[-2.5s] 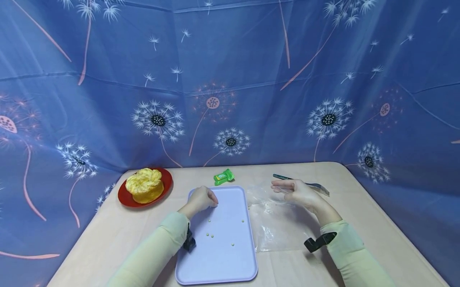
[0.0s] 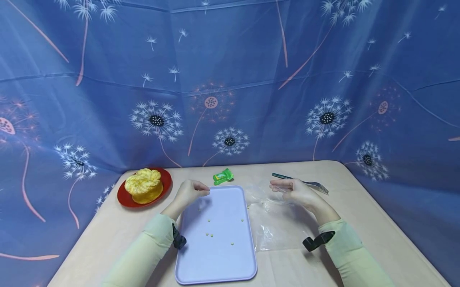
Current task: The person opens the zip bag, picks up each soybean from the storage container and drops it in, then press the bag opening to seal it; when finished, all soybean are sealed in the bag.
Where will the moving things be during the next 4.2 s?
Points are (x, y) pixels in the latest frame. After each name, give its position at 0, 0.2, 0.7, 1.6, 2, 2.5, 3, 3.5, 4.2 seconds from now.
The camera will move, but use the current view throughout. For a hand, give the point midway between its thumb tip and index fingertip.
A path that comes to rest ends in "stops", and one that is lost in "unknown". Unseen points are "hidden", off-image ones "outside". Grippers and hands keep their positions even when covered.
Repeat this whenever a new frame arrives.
small yellow soybean: (201, 210) (201, 210) (201, 210) (261, 183) (266, 186) hidden hidden hidden hidden
small yellow soybean: (242, 220) (242, 220) (242, 220) (242, 220) (242, 220) (242, 220) (242, 220) (243, 221) (265, 184)
left hand: (213, 193) (207, 202) (204, 211) (266, 184) (270, 187) (247, 193) (248, 219) (249, 221) (270, 185)

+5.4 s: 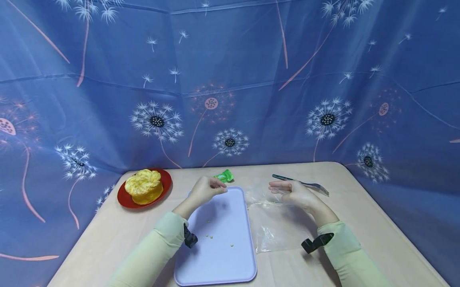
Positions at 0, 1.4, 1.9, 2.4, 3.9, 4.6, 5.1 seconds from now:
small yellow soybean: (208, 222) (229, 201) (255, 185) (262, 188) hidden hidden hidden
small yellow soybean: (207, 236) (207, 236) hidden hidden (208, 235) (212, 229) (240, 198)
left hand: (230, 190) (233, 202) (261, 186) (268, 189) (211, 235) (214, 229) (244, 198)

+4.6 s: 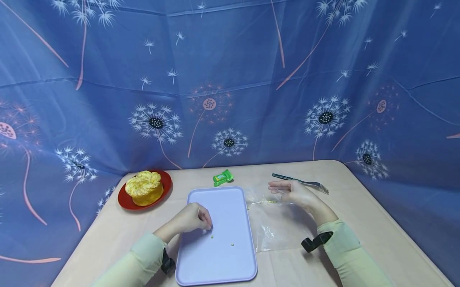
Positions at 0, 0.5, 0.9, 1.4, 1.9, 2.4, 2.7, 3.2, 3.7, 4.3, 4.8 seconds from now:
small yellow soybean: (211, 229) (239, 197) (262, 186) hidden hidden hidden hidden hidden hidden hidden hidden
small yellow soybean: (212, 237) (212, 237) (212, 237) (212, 237) (212, 237) (212, 237) (213, 238) (216, 231) (225, 210) (261, 186) (262, 187)
left hand: (214, 229) (244, 198) (267, 187) (266, 185) (235, 198) (218, 228) (217, 238) (220, 232) (230, 213) (266, 188) (268, 188)

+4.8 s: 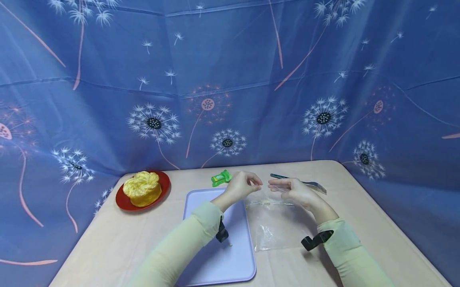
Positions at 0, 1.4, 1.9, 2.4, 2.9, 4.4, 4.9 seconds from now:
small yellow soybean: (231, 246) (236, 239) (262, 190) (266, 186) hidden hidden hidden
small yellow soybean: hidden hidden hidden hidden hidden (264, 196) (269, 185)
left hand: (266, 188) (240, 238) (267, 192) (271, 187) (256, 189) (269, 198) (274, 186)

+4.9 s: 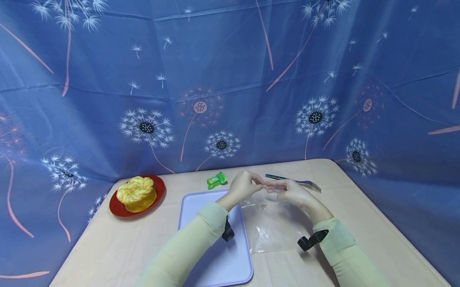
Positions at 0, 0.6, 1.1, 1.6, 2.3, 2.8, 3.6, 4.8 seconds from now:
left hand: (269, 187) (254, 190) (252, 188) (250, 190) (284, 184) (281, 187) (260, 190) (243, 182)
right hand: (278, 193) (276, 186) (286, 178) (289, 182) (286, 182) (286, 184) (289, 184) (295, 200)

